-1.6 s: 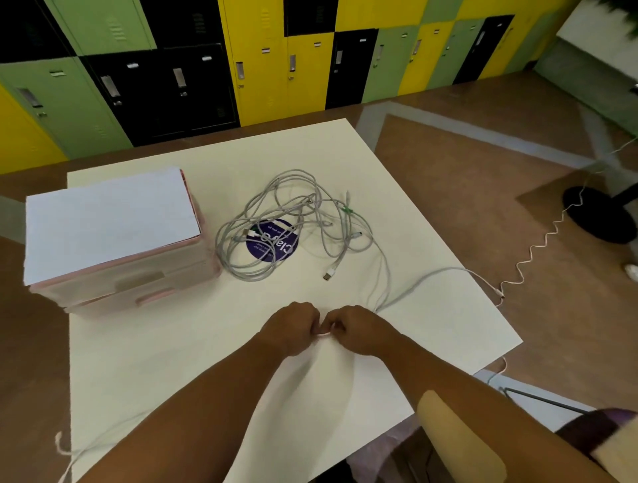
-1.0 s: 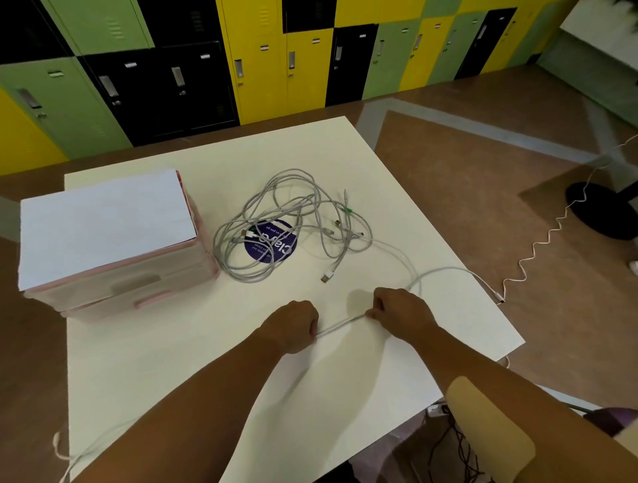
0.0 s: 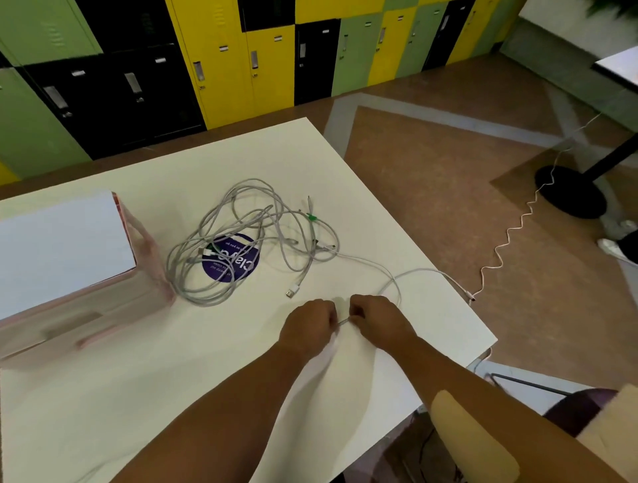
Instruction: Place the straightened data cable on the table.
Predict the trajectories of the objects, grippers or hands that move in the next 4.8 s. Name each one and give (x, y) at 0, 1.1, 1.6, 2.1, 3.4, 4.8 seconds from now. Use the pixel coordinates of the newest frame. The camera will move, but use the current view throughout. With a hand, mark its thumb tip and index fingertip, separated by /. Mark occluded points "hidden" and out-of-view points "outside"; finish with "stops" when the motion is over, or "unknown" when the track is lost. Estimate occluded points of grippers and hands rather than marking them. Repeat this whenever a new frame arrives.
white data cable: (297, 341) (299, 343) (300, 344) (299, 345) (303, 331) (310, 330)
white data cable: (296, 344) (301, 345) (302, 346) (302, 346) (305, 333) (309, 333)
left hand: (333, 319)/(333, 321) (332, 318)/(330, 316) (332, 319)/(330, 317) (332, 318)/(331, 317) (327, 310)/(323, 311) (293, 332)/(291, 334)
right hand: (355, 316)/(357, 320) (397, 271)/(397, 275) (424, 261)/(427, 266) (449, 276)/(441, 286) (457, 279)/(447, 280) (358, 302)/(357, 308)

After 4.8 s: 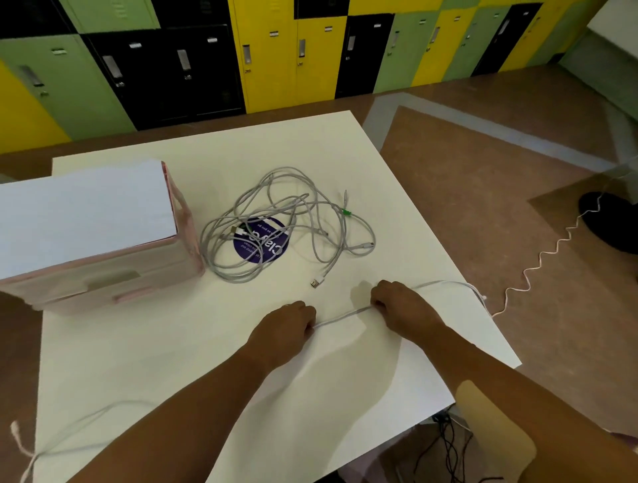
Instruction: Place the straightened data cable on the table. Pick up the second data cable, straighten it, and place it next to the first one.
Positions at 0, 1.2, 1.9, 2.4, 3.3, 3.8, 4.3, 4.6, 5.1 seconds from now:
white data cable: (325, 323) (280, 328) (280, 326) (278, 329) (296, 327) stops
white data cable: (324, 325) (281, 332) (281, 328) (279, 332) (296, 333) stops
light grey data cable: (261, 225) (261, 225) (261, 225) (261, 225) (300, 206) (310, 206) (293, 101) (295, 37) (314, 90)
tangled bunch of grey cables: (287, 224) (287, 224) (287, 224) (287, 224) (269, 223) (279, 222) (291, 218) (291, 210) (295, 213)
left hand: (311, 322)/(309, 323) (197, 355)/(203, 355) (126, 376)/(138, 370) (71, 412)/(78, 405) (247, 255)/(251, 241) (278, 225)/(287, 218) (281, 217)/(285, 201) (244, 160)/(218, 153) (249, 186)/(252, 196)
right hand: (380, 302)/(378, 308) (237, 340)/(235, 340) (241, 332)/(242, 334) (222, 342)/(225, 344) (293, 210)/(291, 206) (320, 209)/(310, 199) (300, 99)/(289, 92) (302, 31)/(294, 18) (324, 111)/(322, 90)

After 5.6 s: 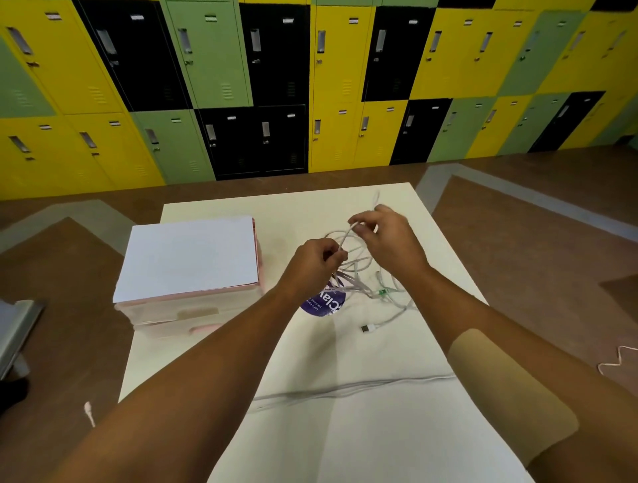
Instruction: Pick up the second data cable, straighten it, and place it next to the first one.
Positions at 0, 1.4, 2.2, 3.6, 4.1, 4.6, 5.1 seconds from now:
light grey data cable: (361, 219) (363, 215) (366, 265) (303, 344) (324, 330) (301, 346) (309, 364)
left hand: (342, 251)/(340, 261) (346, 235)/(350, 232) (326, 271)/(330, 286) (271, 346)/(277, 356) (253, 349)/(257, 355) (236, 369)/(226, 381) (201, 376)/(210, 375)
right hand: (356, 222)/(350, 220) (353, 234)/(354, 243) (367, 256)/(373, 264) (297, 350)/(312, 354) (325, 336)/(334, 339) (300, 357)/(285, 352) (258, 372)/(263, 374)

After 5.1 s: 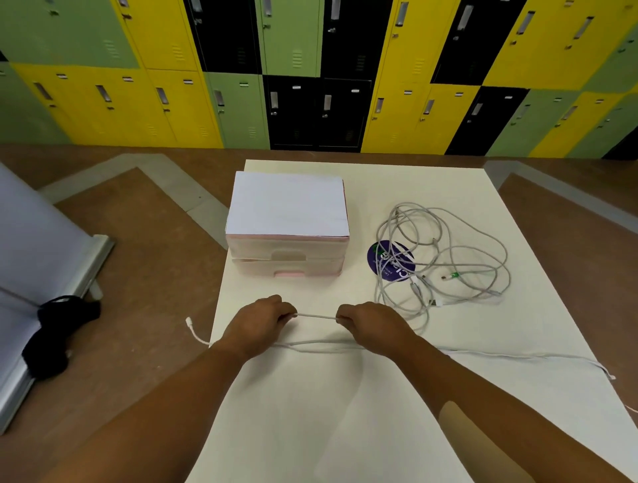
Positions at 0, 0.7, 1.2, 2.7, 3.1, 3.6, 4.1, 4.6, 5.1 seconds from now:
white data cable: (401, 348) (401, 348) (401, 348) (401, 348) (401, 348) (393, 348) (389, 349) (387, 347) (384, 348)
white data cable: (401, 351) (401, 351) (401, 351) (401, 351) (401, 351) (392, 350) (389, 352) (387, 350) (384, 350)
light grey data cable: (384, 319) (363, 324) (366, 321) (378, 326) (388, 336) (392, 342) stops
left hand: (290, 311)/(295, 313) (244, 330)/(242, 339) (239, 340)/(238, 344) (299, 339)/(299, 343) (299, 339)/(305, 340) (366, 348)/(370, 334) (358, 339)/(361, 342) (357, 339)/(360, 341) (359, 338)/(362, 336)
right hand: (341, 315)/(343, 319) (308, 335)/(307, 338) (325, 336)/(318, 337) (362, 325)/(375, 327) (380, 337)/(380, 339) (380, 339)/(382, 341) (390, 341)/(409, 345) (415, 339)/(432, 345) (449, 345)/(445, 348)

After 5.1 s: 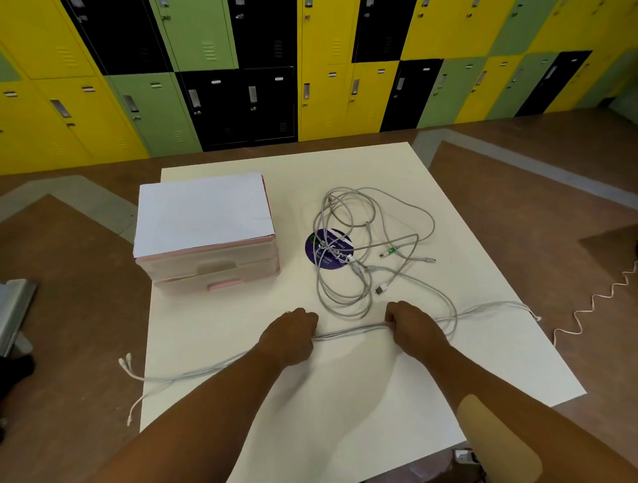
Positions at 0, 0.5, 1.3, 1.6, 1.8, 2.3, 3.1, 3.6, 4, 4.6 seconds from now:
left hand: (306, 334)/(310, 331) (363, 321)/(365, 321) (360, 317)/(363, 317) (362, 318)/(364, 320) (363, 317)/(364, 318) (363, 317)/(364, 318) (427, 315)/(422, 304) (418, 308)/(421, 309) stops
right hand: (393, 320)/(390, 324) (393, 322)/(390, 324) (417, 319)/(416, 321) (429, 305)/(435, 309) (441, 302)/(440, 305) (463, 305)/(462, 306) (464, 313)/(460, 317) (479, 298)/(491, 304) (503, 297)/(509, 302) (547, 305)/(531, 299)

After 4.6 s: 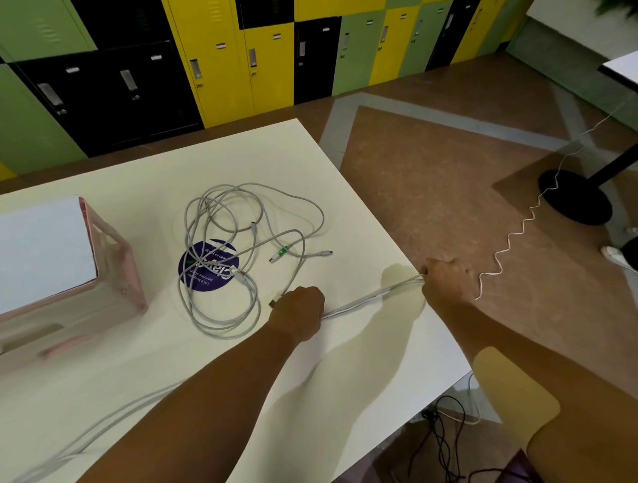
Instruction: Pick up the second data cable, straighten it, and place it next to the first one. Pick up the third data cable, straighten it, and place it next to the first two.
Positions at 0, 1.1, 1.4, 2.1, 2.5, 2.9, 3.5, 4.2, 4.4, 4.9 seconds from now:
white data cable: (219, 364) (223, 370) (228, 370) (239, 360) (245, 358) (238, 362) (237, 364) (233, 366) stops
white data cable: (219, 367) (223, 373) (228, 374) (240, 363) (246, 360) (238, 365) (238, 366) (234, 368) stops
light grey data cable: (219, 362) (223, 367) (228, 367) (239, 358) (244, 356) (236, 360) (236, 362) (232, 365) stops
left hand: (315, 309)/(317, 309) (311, 312)/(315, 314) (311, 320)/(315, 319) (249, 355)/(253, 353) (165, 393)/(171, 392) (157, 397)/(167, 398) (101, 436)/(116, 431) (40, 454)/(50, 452) (40, 460)/(46, 454) (135, 360)/(146, 339)
right hand: (440, 279)/(427, 275) (437, 286)/(426, 285) (432, 288)/(426, 286) (316, 322)/(315, 326) (323, 324)/(314, 330) (248, 355)/(233, 342) (196, 385)/(185, 393) (188, 386)/(182, 392) (186, 387)/(182, 391) (189, 328)/(188, 320)

